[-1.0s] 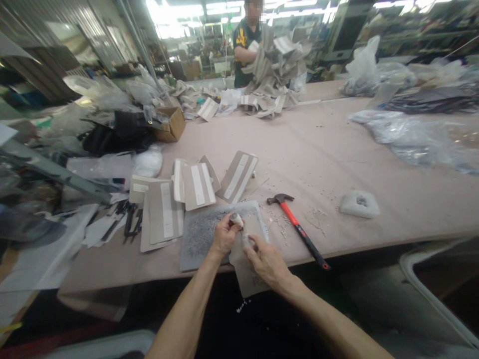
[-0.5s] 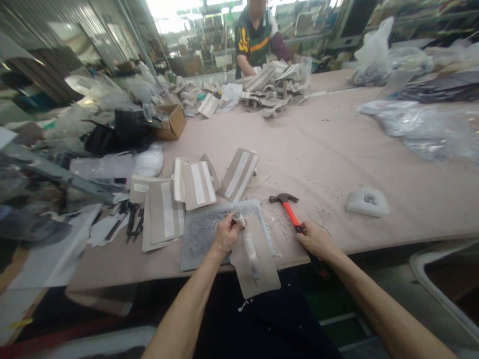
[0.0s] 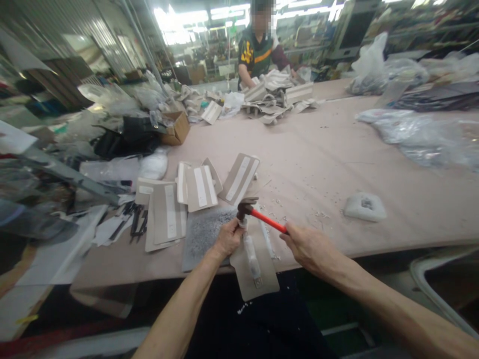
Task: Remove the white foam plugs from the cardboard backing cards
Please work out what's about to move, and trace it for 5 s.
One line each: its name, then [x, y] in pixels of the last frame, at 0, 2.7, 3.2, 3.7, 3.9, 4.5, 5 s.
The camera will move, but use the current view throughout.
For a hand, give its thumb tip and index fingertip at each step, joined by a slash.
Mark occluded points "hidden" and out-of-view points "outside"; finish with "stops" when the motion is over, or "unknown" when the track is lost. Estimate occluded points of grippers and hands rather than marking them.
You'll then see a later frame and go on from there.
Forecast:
claw hammer with red and black handle: [283, 229] hidden [295, 196] stops
white-wrapped metal punch: [241, 222] hidden [229, 228] [229, 227] [229, 227] [229, 227] [204, 228]
beige backing card with handle: [240, 178] [240, 178] [240, 178] [240, 178] [236, 174] [242, 210] [250, 260]

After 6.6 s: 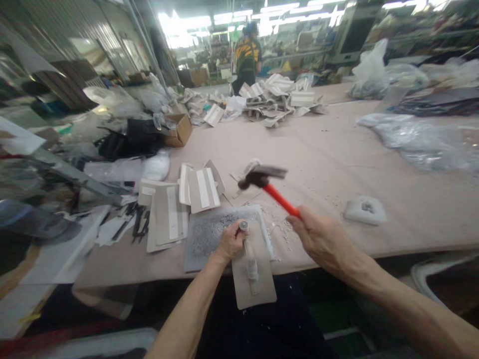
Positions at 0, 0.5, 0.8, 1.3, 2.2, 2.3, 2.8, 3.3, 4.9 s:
claw hammer with red and black handle: [293, 211] [290, 231] [299, 233] [299, 233] [299, 235] [297, 236] [288, 226] [285, 236] hidden
white-wrapped metal punch: [243, 226] [243, 228] [242, 227] [220, 207] [239, 222] [239, 222] [244, 224] [245, 225] [233, 223]
left hand: [245, 232]/[248, 227] [246, 232]/[248, 228] [247, 233]/[247, 229] [229, 209]/[225, 206] [246, 224]/[245, 223] [246, 224]/[245, 224] [247, 230]/[248, 223] [248, 230]/[250, 226] [237, 224]/[235, 221]
right hand: [288, 220]/[296, 228] [289, 235]/[293, 241] [268, 249]/[254, 240] [252, 250]/[255, 239] [299, 239]/[302, 240] [294, 240]/[295, 241] [283, 231]/[290, 237] [282, 238]/[288, 245] unknown

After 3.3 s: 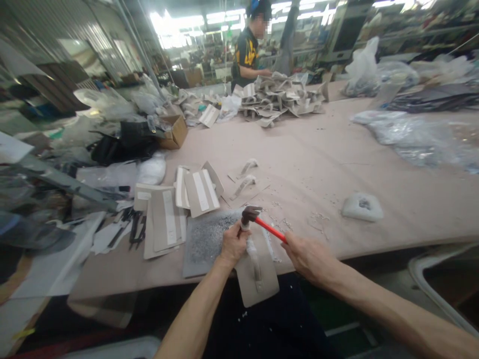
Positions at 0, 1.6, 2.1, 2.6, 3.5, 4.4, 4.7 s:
claw hammer with red and black handle: [284, 237] hidden [298, 239] [298, 239] [297, 245] [288, 242] [299, 235]
white-wrapped metal punch: [244, 226] [231, 225] [218, 227] [238, 222] [244, 224] [247, 230] [248, 228]
beige backing card with handle: [246, 187] hidden [258, 248] [253, 265] [255, 267] stops
left hand: [247, 232]/[249, 227] [236, 226]/[233, 223] [223, 226]/[221, 225] [245, 225]/[244, 222] [249, 231]/[250, 228] stops

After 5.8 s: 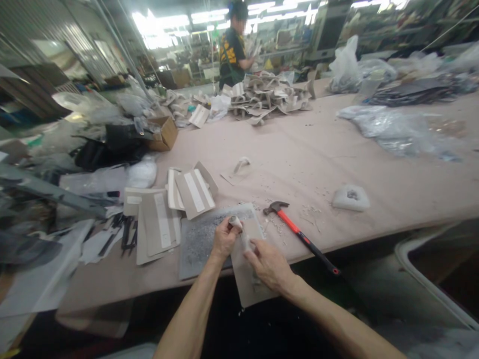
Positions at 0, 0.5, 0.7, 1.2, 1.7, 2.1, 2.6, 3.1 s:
claw hammer with red and black handle: [299, 232] [295, 232] [291, 235] [306, 191] [292, 226] [296, 230] stops
beige backing card with handle: [253, 262] [253, 262] [254, 265] [254, 262] [255, 266] [248, 254] [225, 221] hidden
left hand: [242, 225]/[240, 222] [242, 226]/[242, 224] [243, 229]/[244, 225] [243, 231]/[245, 227] [245, 231]/[246, 227] [240, 223]/[238, 221] [224, 226]/[225, 227] [227, 226]/[226, 224]
right hand: [248, 249]/[252, 240] [294, 236]/[295, 236] [283, 229]/[283, 234] [287, 203]/[290, 212] [289, 226]/[293, 230] [254, 262]/[252, 251] [232, 205]/[229, 202] [201, 207]/[200, 206]

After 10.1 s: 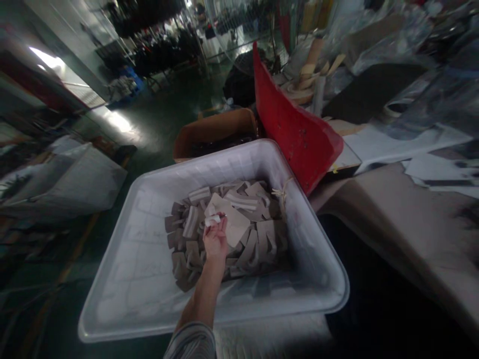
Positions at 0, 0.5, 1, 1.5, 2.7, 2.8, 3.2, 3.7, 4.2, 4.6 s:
white-wrapped metal punch: [213, 219] [299, 282] outside hidden hidden hidden hidden hidden hidden hidden

